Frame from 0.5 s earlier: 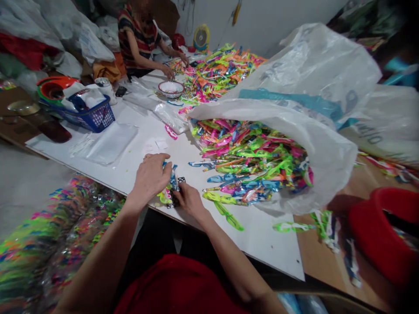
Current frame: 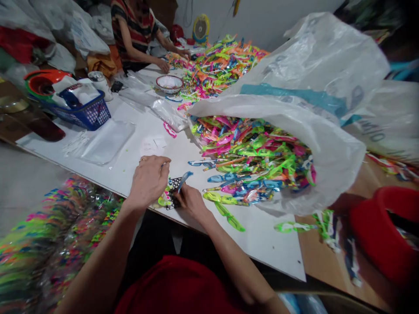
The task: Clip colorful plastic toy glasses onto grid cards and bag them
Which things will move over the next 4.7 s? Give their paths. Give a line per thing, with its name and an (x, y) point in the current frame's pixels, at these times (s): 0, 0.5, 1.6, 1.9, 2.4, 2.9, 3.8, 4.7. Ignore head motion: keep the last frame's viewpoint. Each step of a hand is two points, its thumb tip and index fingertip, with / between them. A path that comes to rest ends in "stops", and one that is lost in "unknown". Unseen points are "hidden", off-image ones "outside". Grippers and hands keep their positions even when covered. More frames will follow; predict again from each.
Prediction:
blue toy glasses: (200, 163) (206, 159) (170, 189) (170, 192) (194, 178) hidden hidden hidden
orange toy glasses: hidden hidden hidden hidden hidden hidden (198, 171) (184, 199)
left hand: (169, 163)/(171, 161) (164, 159)/(163, 157) (159, 159)/(158, 158) (164, 161)/(163, 159) (169, 160)/(166, 158) (168, 160)/(166, 157) (169, 158)/(166, 151) (176, 156)/(168, 165)
right hand: (177, 193)/(177, 191) (212, 167)/(205, 163) (172, 195)/(170, 193) (173, 198)/(170, 195) (176, 192)/(179, 194) (200, 180)/(193, 178) (200, 181)/(202, 181) (181, 202)/(178, 199)

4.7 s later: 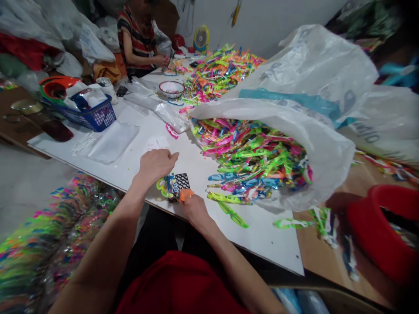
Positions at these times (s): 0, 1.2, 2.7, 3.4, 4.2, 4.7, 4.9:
black grid card with colorful toy glasses: (174, 186) (184, 193) (181, 189) (184, 189) (182, 189) (179, 191) (174, 188)
orange toy glasses: (185, 195) (176, 195) (177, 191) (176, 193) (175, 193) (176, 194) (176, 190)
yellow-green toy glasses: (223, 198) (198, 177) (209, 172) hidden hidden hidden hidden
blue toy glasses: hidden hidden hidden hidden (189, 162) (195, 176) (177, 177)
left hand: (178, 153)/(170, 162) (190, 160)/(180, 167) (196, 161)/(183, 159) (182, 157)/(180, 156) (180, 157)/(179, 157) (185, 157)/(182, 155) (192, 154)/(181, 152)
right hand: (183, 197)/(180, 196) (196, 187)/(196, 183) (188, 178)/(188, 179) unknown

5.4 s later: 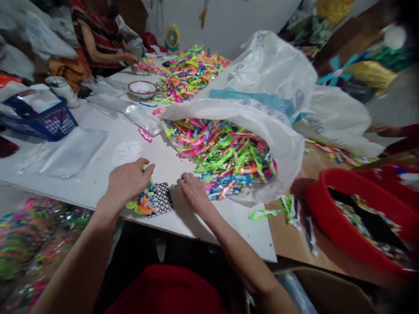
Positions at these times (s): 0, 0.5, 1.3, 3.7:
lime green toy glasses: hidden (193, 190) (175, 198) hidden
right hand: (183, 189)/(180, 189) (177, 205)/(178, 206) (179, 221)/(179, 217) (201, 159)/(194, 158)

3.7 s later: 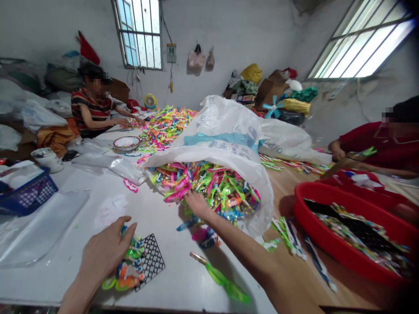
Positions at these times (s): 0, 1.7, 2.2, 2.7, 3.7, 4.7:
black grid card with colorful toy glasses: hidden hidden hidden (151, 297) (150, 259) (151, 262)
orange toy glasses: hidden hidden hidden hidden (139, 262) (145, 268)
green toy glasses: (224, 282) (224, 282) (224, 282) (224, 282) (214, 312) (170, 258)

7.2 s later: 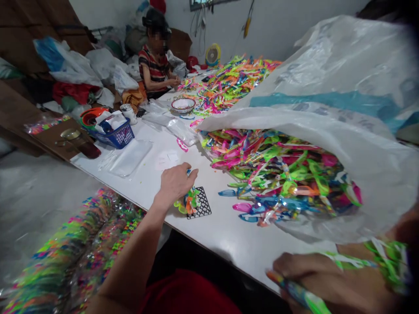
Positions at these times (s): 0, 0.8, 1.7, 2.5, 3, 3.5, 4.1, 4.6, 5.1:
green toy glasses: (306, 297) (190, 191) hidden hidden hidden hidden hidden hidden hidden
pink toy glasses: (244, 208) (244, 208) (209, 195) (199, 185) (195, 182) (194, 183) (195, 185) hidden hidden
lime green toy glasses: hidden hidden hidden hidden (225, 189) (213, 183) (217, 189) hidden hidden
blue toy glasses: (229, 193) (229, 193) (229, 193) (229, 193) (229, 193) (213, 182) (218, 176) (217, 176) (236, 188)
left hand: (196, 170)/(189, 170) (197, 166)/(191, 165) (202, 174)/(198, 173) (218, 169)/(208, 163) (208, 166)/(202, 169) (204, 168)/(200, 173) (208, 166)/(202, 168) (207, 167)/(199, 171) (209, 167)/(198, 171)
right hand: (282, 291)/(287, 289) (201, 210)/(198, 209) (225, 220)/(224, 212) (202, 193)/(200, 188) (236, 185)/(231, 186) (239, 185)/(237, 184) (207, 195)/(205, 193) (231, 186)/(227, 185) (209, 197)/(209, 195)

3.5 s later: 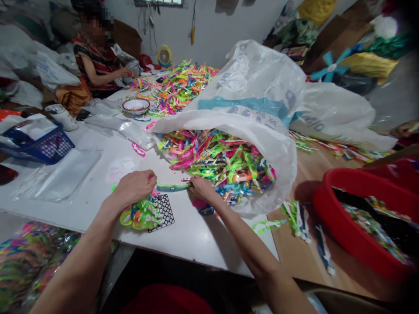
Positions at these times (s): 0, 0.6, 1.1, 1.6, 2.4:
blue toy glasses: (169, 188) (172, 182) (173, 181) (189, 191) (151, 187)
left hand: (156, 177)/(154, 182) (159, 175)/(156, 177) (159, 175)/(153, 180) (160, 175)/(153, 180) (164, 180)/(156, 176)
right hand: (196, 185)/(195, 185) (167, 202)/(165, 200) (189, 188)/(186, 188) (169, 203)/(169, 202) (187, 184)/(184, 184)

